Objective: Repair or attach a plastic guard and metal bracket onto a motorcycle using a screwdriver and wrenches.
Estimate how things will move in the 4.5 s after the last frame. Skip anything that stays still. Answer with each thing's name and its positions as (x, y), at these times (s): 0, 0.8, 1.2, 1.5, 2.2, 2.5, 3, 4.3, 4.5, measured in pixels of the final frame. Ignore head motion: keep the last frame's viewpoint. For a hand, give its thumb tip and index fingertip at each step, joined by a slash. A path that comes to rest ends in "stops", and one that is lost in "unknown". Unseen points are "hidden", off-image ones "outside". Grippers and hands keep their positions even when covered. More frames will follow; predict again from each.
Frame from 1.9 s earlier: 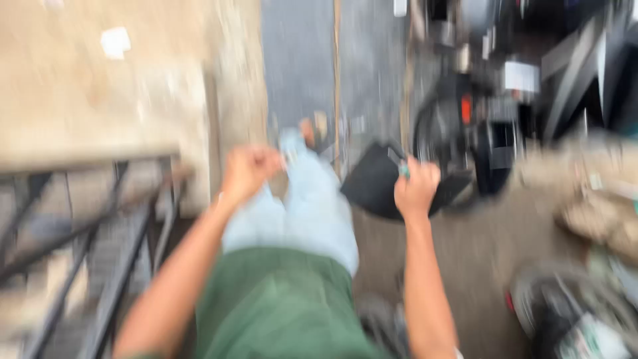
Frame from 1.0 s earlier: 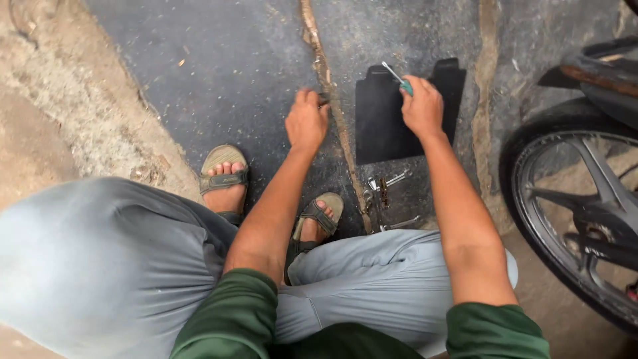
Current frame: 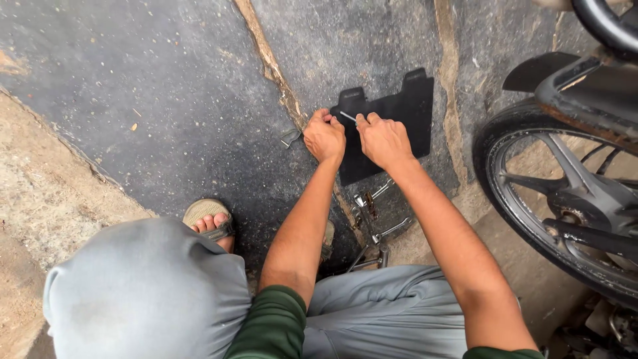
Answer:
black plastic guard flap: (387, 118) (390, 114) (385, 115) (388, 117) (387, 112) (388, 119) (390, 128) (385, 148) (385, 147)
green-handled screwdriver: (356, 121) (350, 116) (344, 118) (348, 118) (353, 120) (348, 120) (344, 122) (350, 198) (288, 169)
left hand: (332, 118)/(326, 111) (332, 115)/(333, 113) (333, 118)/(331, 113) (334, 114)/(334, 113) (340, 115)/(334, 101) (337, 116)/(337, 107) (343, 120)/(347, 112) (354, 122)/(355, 110) (355, 122)/(357, 109)
right hand: (361, 128)/(361, 116) (360, 129)/(357, 121) (355, 132)/(350, 119) (354, 119)/(350, 116) (363, 134)/(357, 118) (360, 139)/(353, 120) (351, 138)/(352, 126) (345, 207)/(350, 196) (309, 211)/(313, 205)

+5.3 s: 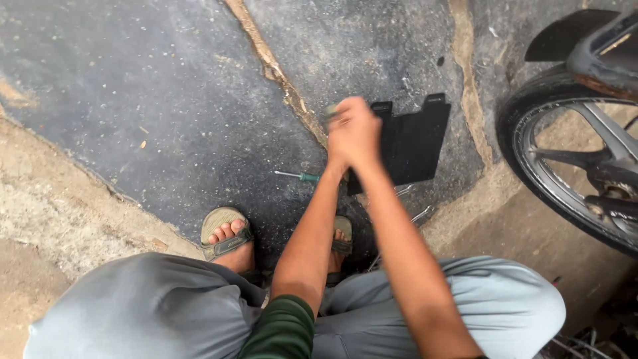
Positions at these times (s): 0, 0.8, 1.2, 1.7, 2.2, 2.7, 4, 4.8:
black plastic guard flap: (401, 145) (397, 145) (389, 141) (387, 142) (385, 129) (381, 135) (384, 133) (376, 157)
green-handled screwdriver: (301, 177) (301, 177) (301, 177) (301, 177) (301, 177) (301, 177) (343, 203) (440, 132)
brass-coloured metal clamp bracket: (331, 114) (369, 118) (383, 111) (386, 111) (384, 109) (373, 101) (326, 85) (314, 148)
left hand: (356, 129)/(351, 119) (358, 125)/(362, 119) (365, 118)/(368, 112) (365, 116)/(369, 111) (367, 112)/(372, 105) (364, 112)/(369, 103) (333, 98)/(302, 81) (411, 128)/(394, 83)
right hand: (337, 120)/(340, 111) (367, 125)/(367, 120) (376, 119)/(377, 119) (375, 118)/(377, 113) (373, 115)/(378, 115) (365, 111)/(383, 96) (357, 215)/(355, 208) (445, 138)/(450, 129)

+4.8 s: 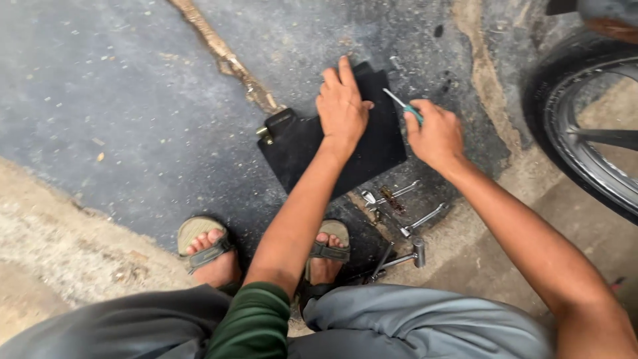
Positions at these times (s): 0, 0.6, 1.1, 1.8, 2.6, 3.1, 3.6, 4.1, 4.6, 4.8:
black plastic guard flap: (334, 140) (344, 150) (341, 150) (349, 153) (335, 173) (339, 174) (354, 181) (362, 174) (341, 178) (352, 176)
green-handled screwdriver: (407, 108) (402, 96) (387, 88) (388, 107) (369, 109) (364, 105) (381, 104) (415, 115) (401, 142) (411, 144)
brass-coloured metal clamp bracket: (264, 134) (262, 134) (263, 140) (272, 150) (265, 180) (263, 178) (273, 176) (280, 162) (279, 152) (280, 154)
left hand: (370, 106)/(341, 57) (366, 89)/(360, 70) (367, 88)/(369, 72) (371, 94)/(377, 89) (356, 95)/(362, 88) (358, 91)/(362, 86) (386, 105)/(387, 96) (413, 108)/(412, 94) (393, 120)/(393, 109) (386, 131)/(394, 116)
right hand: (408, 113)/(414, 103) (407, 102)/(413, 98) (400, 108)/(405, 103) (386, 114)/(389, 108) (376, 133)/(376, 112) (372, 131)/(373, 117) (386, 99)/(395, 106) (414, 136)/(425, 124) (404, 166)/(416, 152) (415, 153)/(419, 158)

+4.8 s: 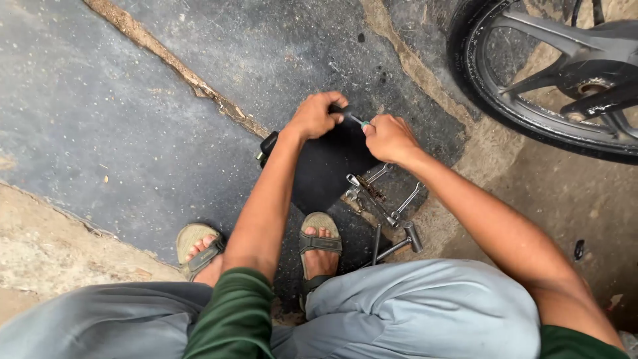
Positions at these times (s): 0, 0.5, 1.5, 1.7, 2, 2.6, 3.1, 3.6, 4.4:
black plastic guard flap: (324, 165) (315, 157) (310, 155) (313, 154) (320, 165) (319, 167) (323, 173) (327, 177) (329, 182)
green-handled screwdriver: (362, 123) (366, 157) (410, 188) stops
brass-coloured metal clamp bracket: (260, 157) (259, 169) (257, 194) (262, 194) (262, 193) (262, 190) (263, 188) (265, 188) (273, 183)
brass-coloured metal clamp bracket: hidden hidden (355, 203) (354, 200) (353, 140) (335, 129) (337, 135) (348, 154) (359, 139)
left hand: (341, 120)/(344, 107) (311, 105)/(319, 97) (300, 108)/(297, 102) (304, 109)/(301, 97) (337, 140)/(336, 118) (334, 133)/(334, 125) (333, 135)/(335, 131) (345, 152)/(343, 151) (356, 139)/(352, 140)
right hand: (366, 128)/(373, 133) (383, 171)/(386, 150) (357, 210)/(364, 206) (358, 205)/(363, 199) (354, 151)/(348, 146) (338, 137)/(334, 128) (344, 138)/(346, 135) (350, 156)/(351, 152) (365, 146)/(361, 149)

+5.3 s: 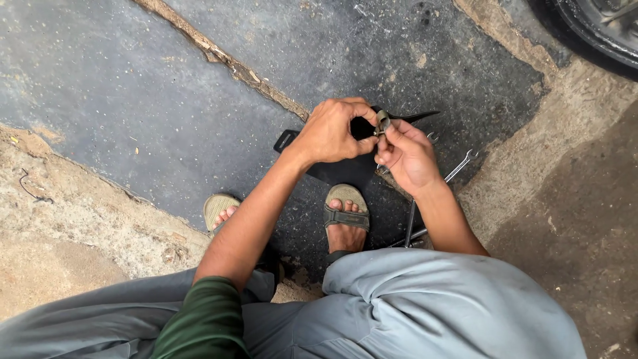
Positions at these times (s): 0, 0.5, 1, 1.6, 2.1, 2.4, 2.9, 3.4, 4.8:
black plastic guard flap: (349, 155) (344, 148) (347, 111) stops
brass-coloured metal clamp bracket: (382, 122) (370, 118) (370, 108) (366, 110) (366, 113) (364, 111) (356, 111) stops
left hand: (371, 143)/(371, 127) (363, 138)/(366, 125) (365, 119)/(367, 106) (364, 123)/(366, 119) (363, 126)/(365, 123) (361, 118)/(361, 124) (357, 116)/(359, 123) (356, 115)/(353, 122) (356, 111)/(357, 119)
right hand: (391, 127)/(386, 130) (374, 125)/(369, 127) (375, 115)/(371, 114) (375, 119)/(375, 124) (374, 120)/(374, 118) (369, 122)/(373, 123) (363, 126)/(364, 121) (359, 126)/(365, 126) (378, 123)/(374, 114)

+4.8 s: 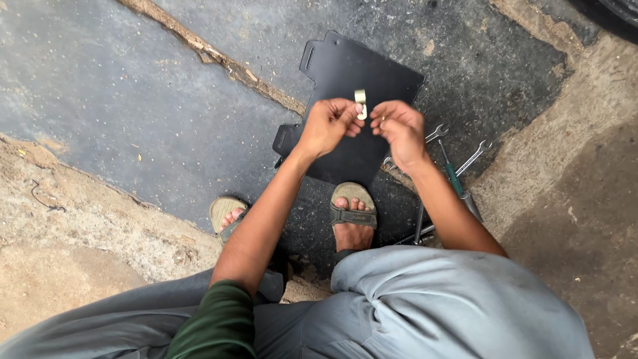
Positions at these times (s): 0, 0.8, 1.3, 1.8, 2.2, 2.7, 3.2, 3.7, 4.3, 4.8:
black plastic guard flap: (349, 108) (349, 108) (354, 113) (359, 119) (358, 123) (360, 128) (402, 44) outside outside outside
brass-coloured metal clamp bracket: (279, 163) hidden hidden hidden hidden hidden (303, 99) hidden hidden outside
brass-coloured metal clamp bracket: (361, 103) (360, 121) (396, 80) (375, 43) (371, 50) (364, 60) outside hidden hidden hidden
left hand: (359, 107)/(360, 115) (361, 127)/(365, 116) (347, 69)/(311, 43) (360, 66)/(360, 57) (365, 70)/(365, 63) (371, 78)/(366, 71) (310, 89)/(307, 75) outside outside outside
right hand: (382, 119)/(378, 109) (380, 133)/(378, 131) (402, 95)/(400, 96) (376, 63)/(379, 59) (377, 66)/(384, 63) (375, 76)/(375, 68) outside outside outside unknown

